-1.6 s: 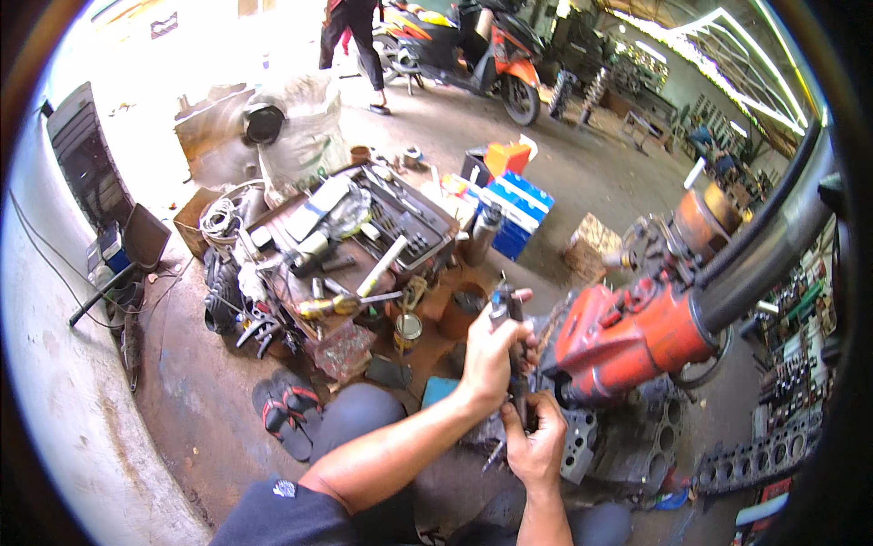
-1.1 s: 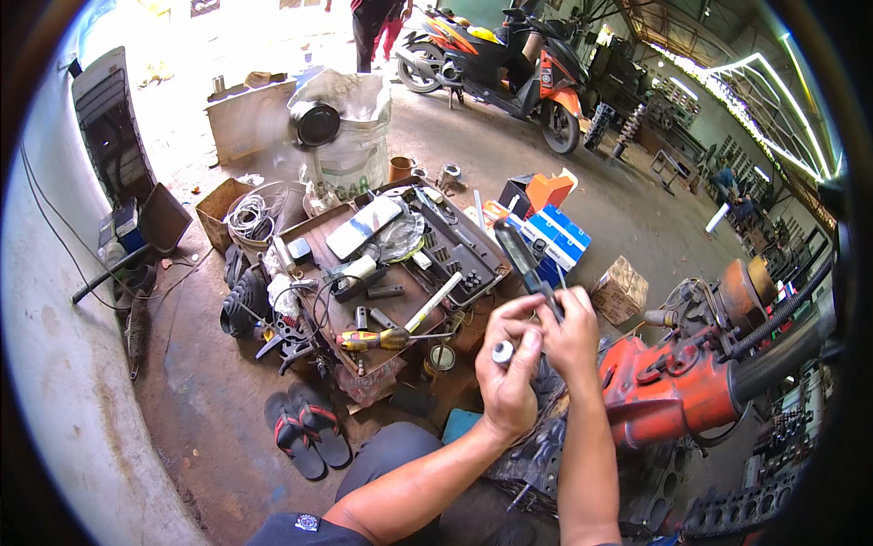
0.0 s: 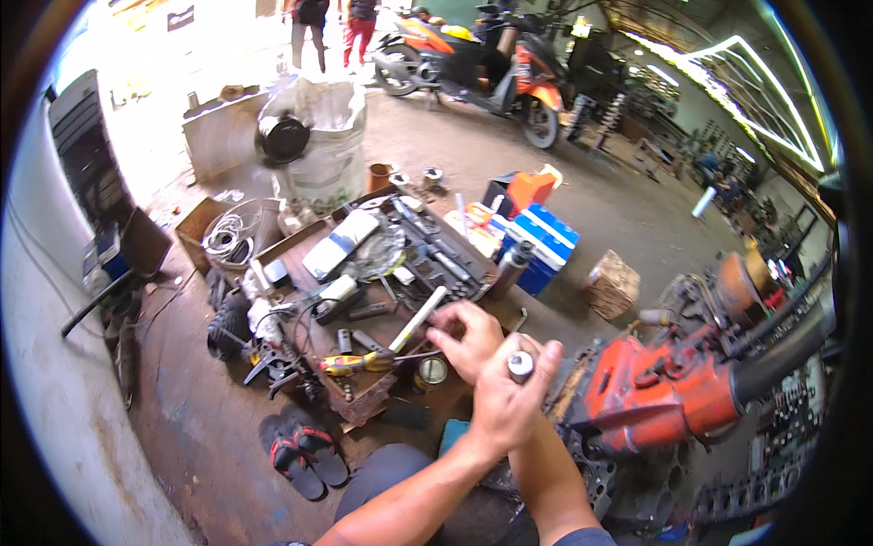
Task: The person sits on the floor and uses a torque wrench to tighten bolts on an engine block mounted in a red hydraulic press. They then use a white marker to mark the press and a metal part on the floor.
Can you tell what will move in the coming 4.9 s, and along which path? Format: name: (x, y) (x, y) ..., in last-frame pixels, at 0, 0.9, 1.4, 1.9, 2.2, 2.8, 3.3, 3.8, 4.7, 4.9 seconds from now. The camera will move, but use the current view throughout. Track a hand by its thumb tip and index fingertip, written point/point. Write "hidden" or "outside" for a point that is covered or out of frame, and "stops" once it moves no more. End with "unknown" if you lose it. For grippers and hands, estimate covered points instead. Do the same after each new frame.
yellow-handled screwdriver: (362, 362) (362, 362) (353, 342) (446, 395) (513, 426) (548, 436) (544, 433) (537, 438) stops
small cylindrical metal cutter bit: (520, 364) (581, 452) (595, 474) (587, 451) (590, 453) (591, 457) (591, 455) hidden hidden hidden
left hand: (553, 351)/(536, 370) (568, 498)/(579, 462) (346, 333)/(341, 306) (352, 356)/(347, 337) (488, 438)/(489, 411) (535, 444)/(538, 423) (535, 442)/(535, 420) (535, 450)/(527, 433) (541, 447)/(522, 446) (541, 446)/(521, 446)
right hand: (433, 337)/(439, 319) (565, 505)/(577, 494) (590, 481)/(599, 476) (582, 460)/(589, 458) (587, 456)/(593, 455) (586, 464)/(595, 466) (586, 461)/(597, 461) (587, 456)/(598, 453) (588, 456)/(602, 447) (588, 457)/(602, 446)

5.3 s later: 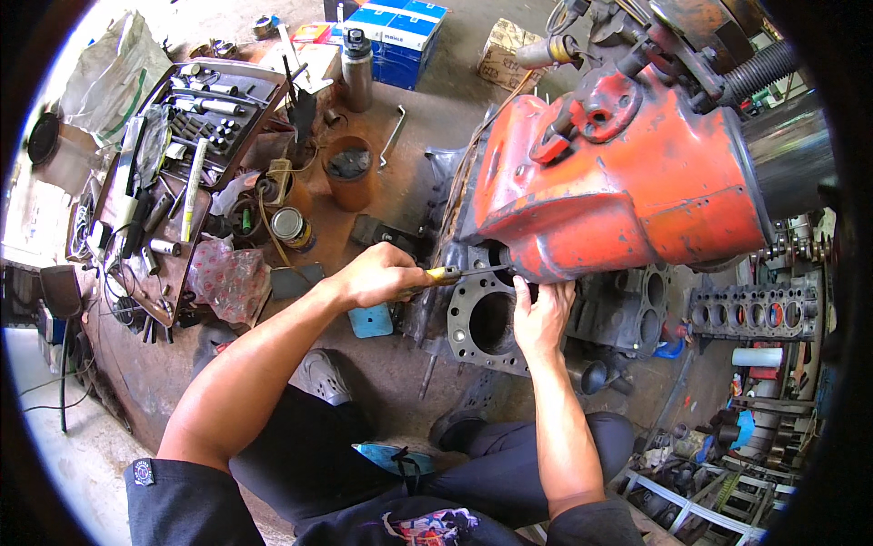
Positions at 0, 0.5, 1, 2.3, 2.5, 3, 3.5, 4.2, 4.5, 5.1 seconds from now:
yellow-handled screwdriver: (439, 274) (435, 277) (440, 282) (437, 292) (437, 288) (417, 275) (132, 224) (145, 256) stops
white paint marker with yellow tip: (192, 187) (192, 187) (192, 187) (192, 187) (192, 187) (192, 187) (192, 187) (202, 144) (614, 443) (591, 487)
white and yellow marker cap: (186, 231) (186, 231) (186, 231) (186, 231) (186, 231) (186, 231) (186, 231) (400, 365) (543, 421) (509, 501)
left hand: (428, 277)/(413, 292) (429, 288)/(418, 278) (440, 290)/(419, 298) (441, 311)/(411, 298) (442, 308)/(413, 294) (415, 289)/(387, 261) (159, 220)/(142, 215) (209, 194)/(196, 193) (536, 445)/(543, 417) (542, 519)/(521, 487)
right hand: (518, 280)/(535, 259) (519, 280)/(532, 263) (522, 282)/(534, 264) (525, 293)/(538, 275) (525, 288)/(534, 277) (537, 330)/(557, 297) (612, 424)/(628, 408) (601, 432)/(617, 421) (565, 455)/(582, 417) (556, 488)/(553, 472)

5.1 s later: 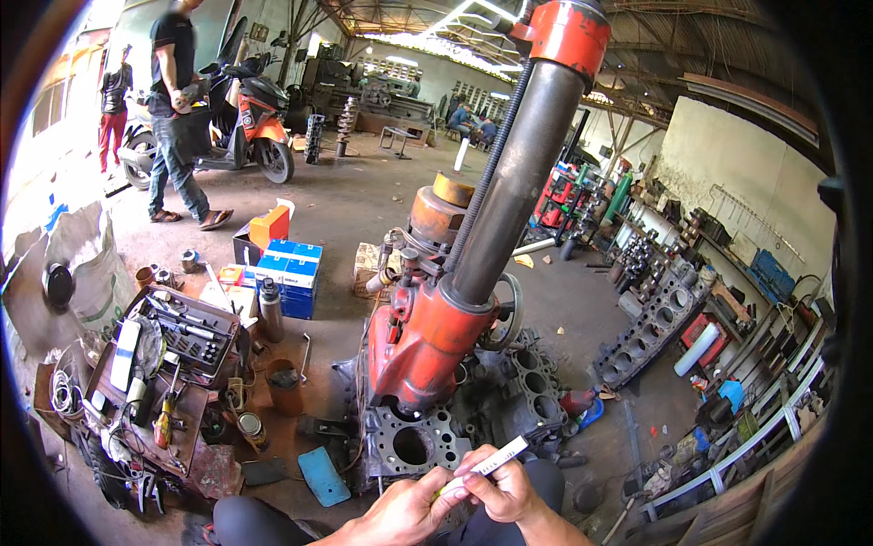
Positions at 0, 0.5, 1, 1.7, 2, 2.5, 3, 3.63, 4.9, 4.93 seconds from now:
white paint marker with yellow tip: (487, 465) (661, 386) (611, 256) (570, 220) (567, 220) (589, 225) (565, 221) (591, 242) (469, 453) (469, 454)
white and yellow marker cap: (445, 495) (393, 468) hidden hidden hidden hidden hidden hidden (386, 449) (387, 450)
left hand: (468, 492)/(450, 490) (432, 471)/(410, 455) (432, 464)/(412, 452) (428, 463)/(410, 452) (428, 464)/(410, 450) (428, 465)/(407, 455) (426, 465)/(405, 458) (408, 460)/(398, 454) (394, 456)/(391, 443) (396, 457)/(393, 445)
right hand: (468, 478)/(464, 475) (634, 393)/(628, 362) (582, 250)/(591, 230) (535, 208)/(547, 196) (532, 206)/(545, 194) (554, 211)/(565, 200) (535, 208)/(546, 195) (560, 230)/(568, 217) (466, 453)/(455, 446) (466, 454)/(455, 448)

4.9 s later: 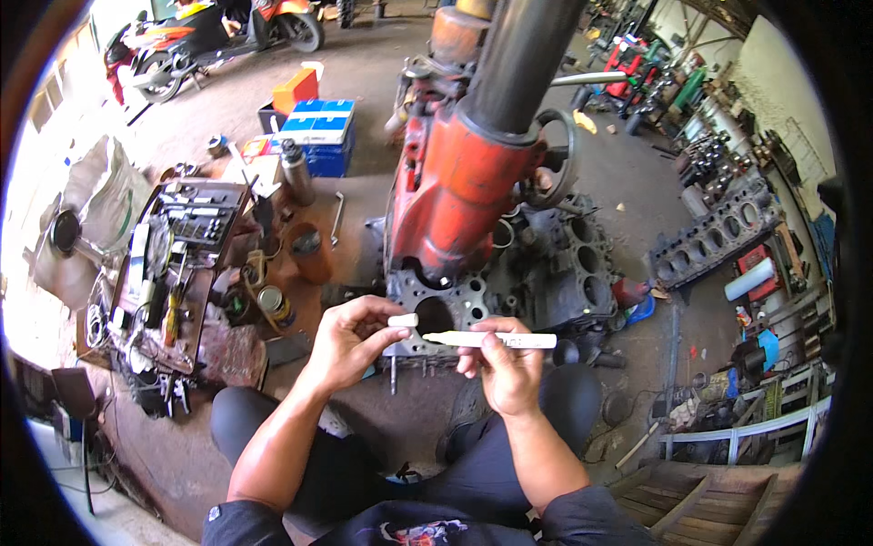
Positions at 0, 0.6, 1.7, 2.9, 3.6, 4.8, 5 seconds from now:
white paint marker with yellow tip: (491, 340) (461, 346) (443, 346) hidden hidden hidden hidden
white and yellow marker cap: (402, 321) (404, 343) (405, 329) hidden hidden hidden hidden
left hand: (403, 333)/(401, 317) (430, 360)/(427, 342) (429, 351)/(418, 328) (380, 318)/(366, 305) (363, 305)/(355, 294) (315, 277)/(311, 266) (393, 317)/(406, 336)
right hand: (487, 339)/(476, 329) (453, 351)/(446, 336) (452, 351)/(453, 335) (247, 320)/(244, 317) (236, 317)/(237, 318) (324, 321)/(323, 318) (444, 300)/(433, 294)

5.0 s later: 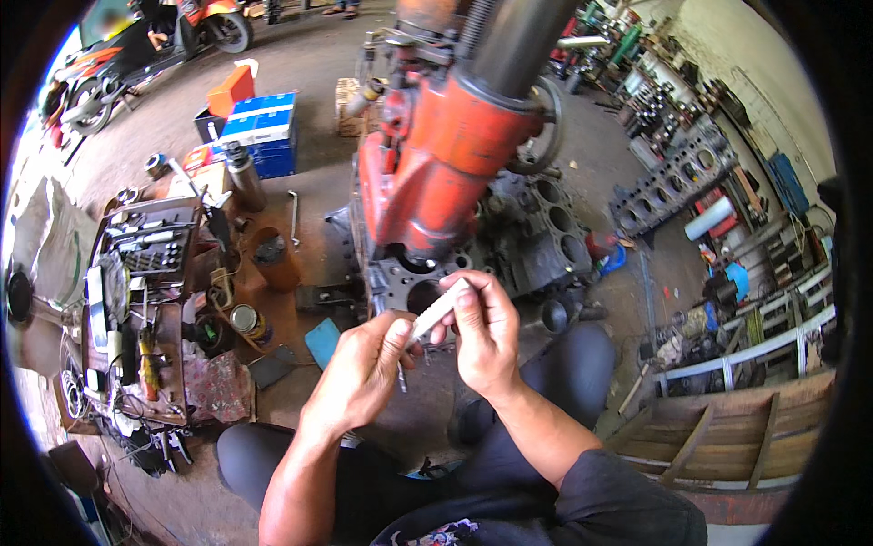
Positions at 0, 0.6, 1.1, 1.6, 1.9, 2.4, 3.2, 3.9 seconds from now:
white paint marker with white tip: (438, 311) (556, 367) (706, 256) (598, 251) (593, 253) stops
white marker cap: (411, 337) (534, 388) (485, 399) (488, 408) (488, 409) (490, 411) hidden hidden
left hand: (408, 321)/(420, 337) (532, 392)/(526, 414) (522, 398)/(506, 400) (527, 411)/(505, 407) (526, 413)/(504, 406) stops
right hand: (461, 292)/(443, 287) (550, 373)/(541, 377) (704, 245)/(692, 246) (602, 237)/(600, 251) (592, 242)/(594, 256) (584, 245)/(588, 256) (588, 246)/(589, 257) (594, 243)/(594, 255)

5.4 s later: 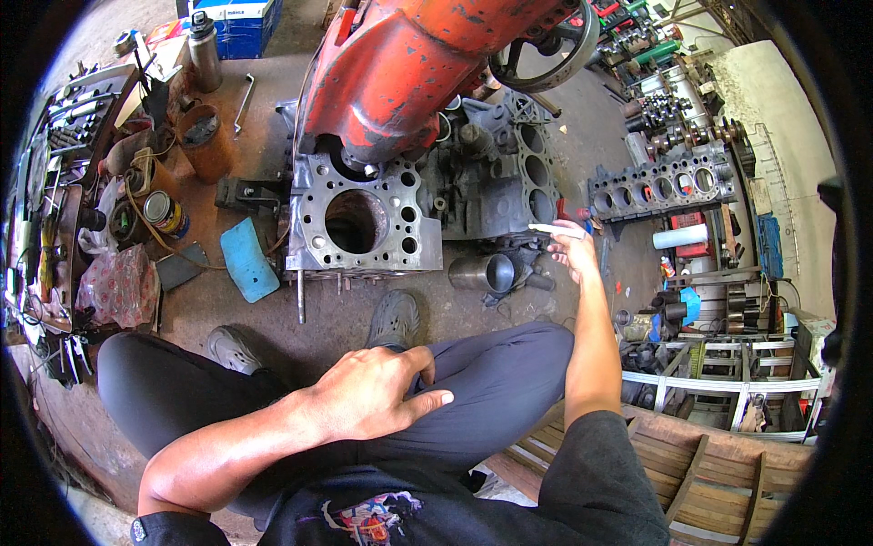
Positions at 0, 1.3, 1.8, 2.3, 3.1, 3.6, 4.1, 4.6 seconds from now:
white paint marker with white tip: (557, 231) (552, 238) (551, 239) (567, 226) (777, 214) hidden hidden hidden
left hand: (447, 403)/(418, 383) (437, 399)/(410, 379) (439, 405)/(410, 381) (438, 407)/(410, 381) (436, 394)/(409, 365) (436, 403)/(405, 371) (439, 415)/(411, 374) (440, 416)/(413, 376)
right hand: (555, 236)/(554, 223) (556, 251)/(557, 237) (555, 252)/(555, 236) (576, 235)/(574, 227) (772, 274)/(789, 228) unknown

